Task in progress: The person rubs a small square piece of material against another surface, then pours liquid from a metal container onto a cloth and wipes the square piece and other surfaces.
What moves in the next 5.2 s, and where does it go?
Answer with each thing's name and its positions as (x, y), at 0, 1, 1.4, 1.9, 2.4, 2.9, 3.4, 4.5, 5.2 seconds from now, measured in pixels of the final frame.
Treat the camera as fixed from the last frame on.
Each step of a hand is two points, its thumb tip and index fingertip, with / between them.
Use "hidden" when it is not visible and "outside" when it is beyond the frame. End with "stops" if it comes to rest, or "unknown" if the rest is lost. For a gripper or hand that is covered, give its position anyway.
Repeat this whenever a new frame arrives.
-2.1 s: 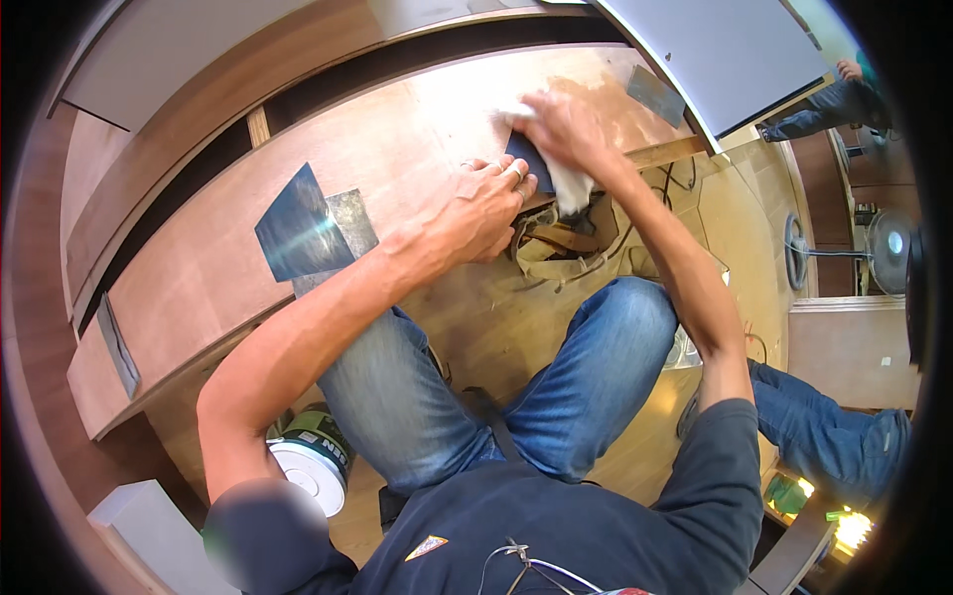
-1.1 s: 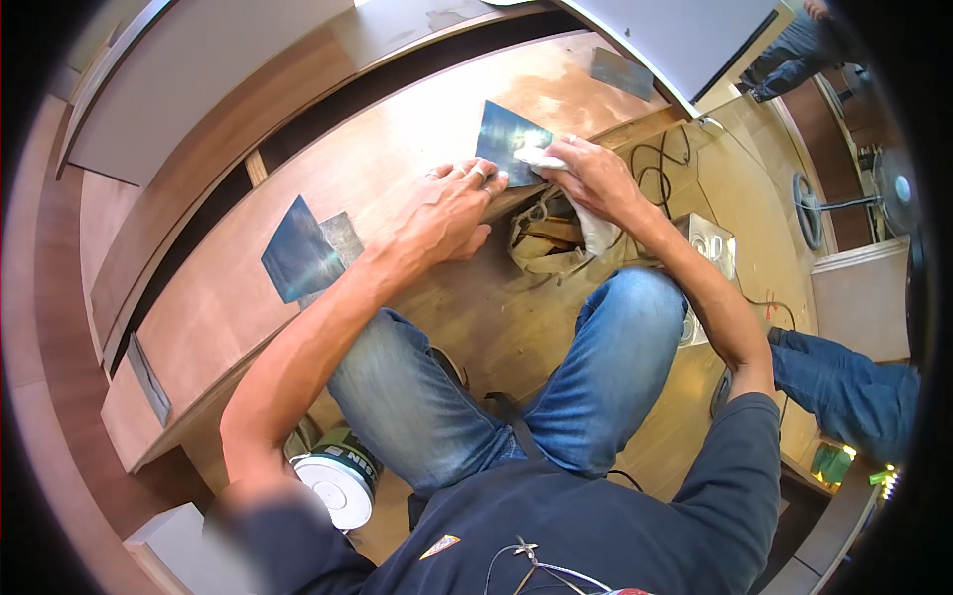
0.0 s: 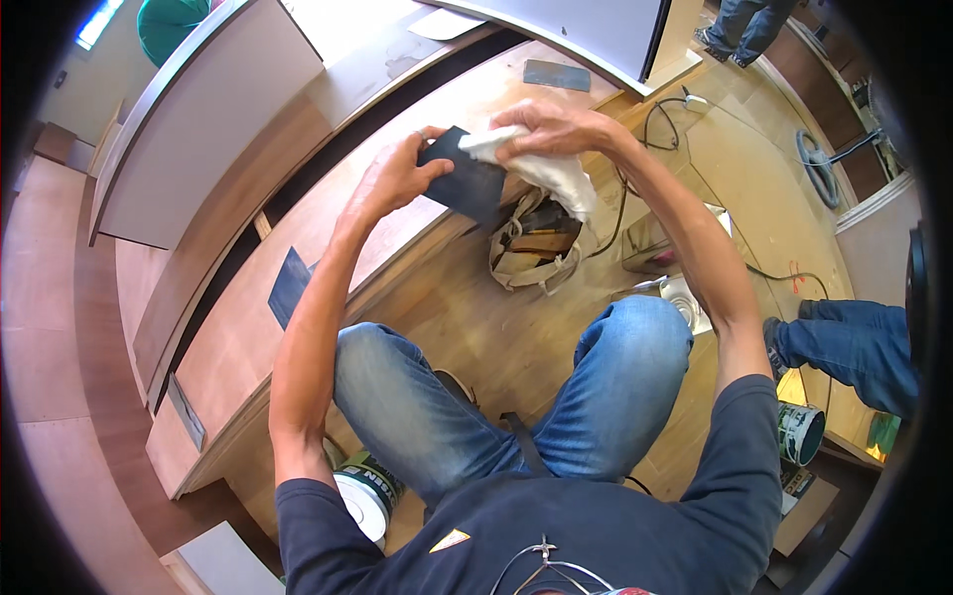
white cloth: (548, 168) (502, 169) (508, 167) (510, 163) (541, 172) (600, 168) (535, 175) (561, 170) (491, 184)
left hand: (446, 160)/(439, 132) (469, 236)/(453, 182) (473, 234)/(457, 181) (464, 236)/(453, 180) (463, 239)/(457, 178) (461, 237)/(456, 181) (460, 223)/(444, 167) (428, 172)/(416, 173) (472, 161)/(468, 150)
right hand: (503, 145)/(499, 125) (455, 137)/(464, 127) (457, 131)/(464, 123) (461, 132)/(464, 117) (495, 140)/(506, 129) (570, 129)/(574, 121) (535, 136)/(517, 137) (557, 133)/(554, 120) (513, 169)/(510, 154)

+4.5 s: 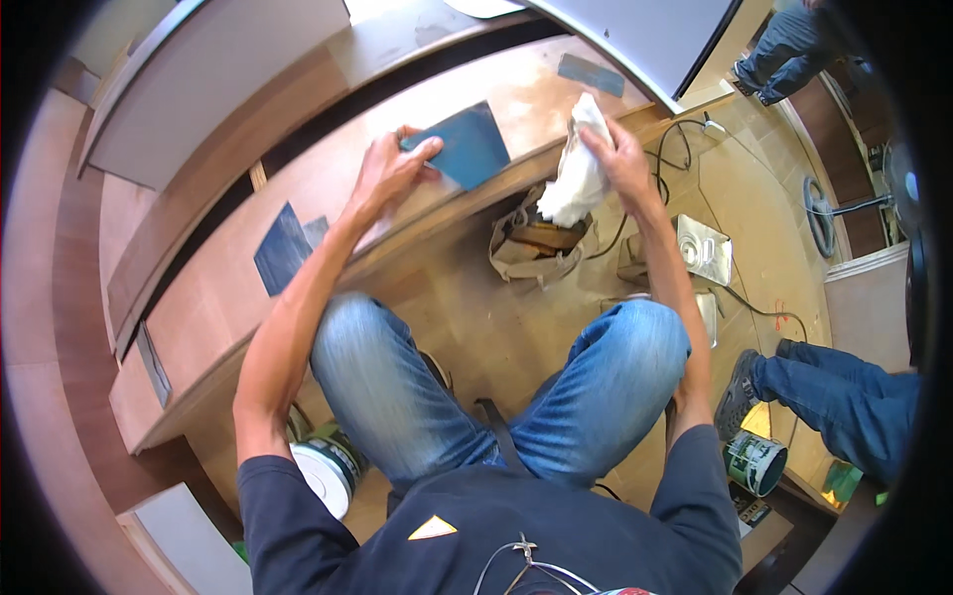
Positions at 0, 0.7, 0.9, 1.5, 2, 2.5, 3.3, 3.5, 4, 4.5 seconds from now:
white cloth: (578, 167) (508, 168) (524, 153) (581, 96) (736, 371) (687, 367) (695, 395) (694, 398) (691, 411) (690, 411)
rectangular metal solvent can: (704, 317) (704, 317) (704, 317) (704, 317) (704, 317) (690, 318) (715, 349) (709, 345) (702, 349) (696, 352)
left hand: (441, 145)/(427, 144) (495, 142)/(490, 129) (488, 127)/(490, 128) (556, 65)/(560, 47) (620, 300)/(630, 274) (647, 344)/(646, 283) (679, 375)/(713, 323) (688, 376)/(723, 329) (695, 380)/(732, 352) (693, 384)/(730, 359)
right hand: (582, 129)/(580, 115) (535, 157)/(530, 141) (557, 110)/(541, 104) (623, 103)/(635, 72) (743, 360)/(751, 351) (697, 350)/(697, 338) (727, 386)/(719, 370) (725, 391)/(719, 375) (717, 405)/(710, 387) (712, 407)/(706, 389)

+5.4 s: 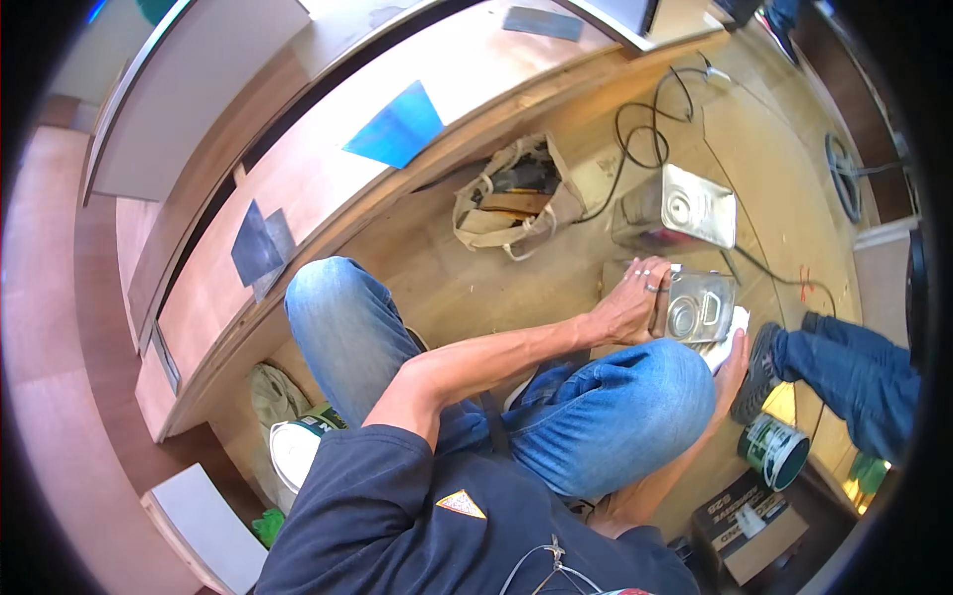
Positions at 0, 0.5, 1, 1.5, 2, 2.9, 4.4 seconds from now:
blue steel scraper plate: (399, 128) (399, 128) (399, 128) (398, 135) (392, 132) (382, 145) (394, 133)
white cloth: (725, 342) (745, 339) (550, 88) (496, 138) (487, 163) (461, 163) (484, 166)
rectangular metal solvent can: (682, 303) (673, 287) (628, 289) stops
left hand: (665, 342)/(669, 263) (650, 306)/(652, 260) (440, 225)/(444, 190) (414, 229)/(416, 166) stops
right hand: (742, 332)/(734, 321) (775, 317)/(769, 304) (520, 31)/(525, 39) (429, 105)/(440, 98) (434, 121)/(440, 112) (399, 119)/(408, 109) (428, 113)/(436, 104)

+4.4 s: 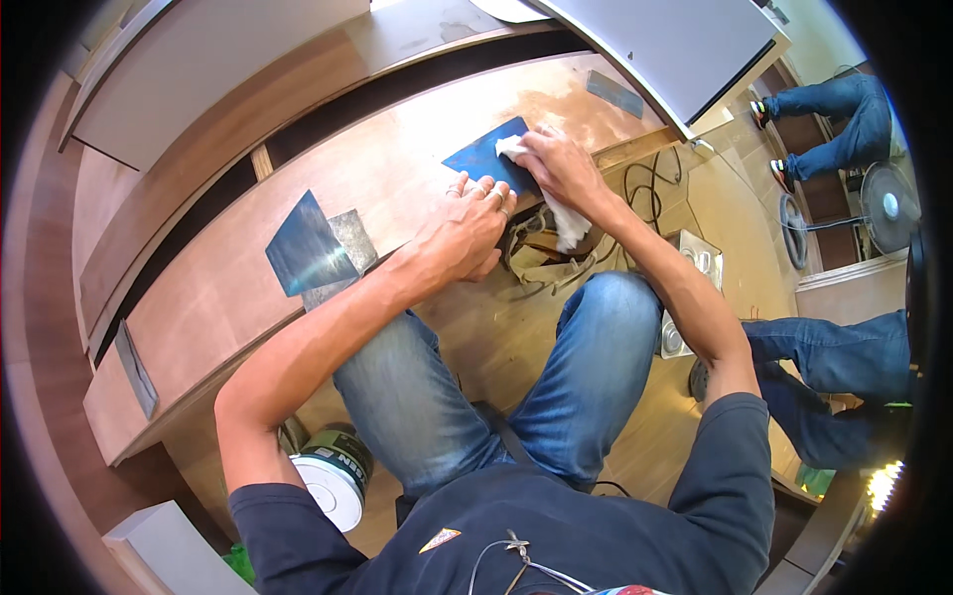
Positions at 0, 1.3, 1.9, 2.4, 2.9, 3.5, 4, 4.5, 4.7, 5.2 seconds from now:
blue steel scraper plate: (491, 159) (492, 152) (505, 152) (520, 142) (490, 162) (497, 151) (490, 159) (484, 154) (479, 153) (474, 149)
white cloth: (560, 208) (557, 217) (628, 186) (625, 146) (570, 209) (606, 133) (528, 158) (540, 194) (514, 160) (528, 187)
left hand: (488, 252)/(506, 193) (503, 234)/(514, 193) (513, 200)/(518, 179) (492, 145)/(519, 140) (485, 230)/(493, 191) (504, 228)/(506, 184) (492, 236)/(503, 186) stops
right hand: (519, 148)/(524, 140) (533, 158)/(537, 152) (619, 141)/(610, 143) (625, 99)/(609, 97) (508, 163)/(511, 155) (568, 97)/(572, 91) (485, 117)/(481, 112) (492, 145)/(492, 137) (466, 114)/(470, 108) (474, 145)/(473, 134)

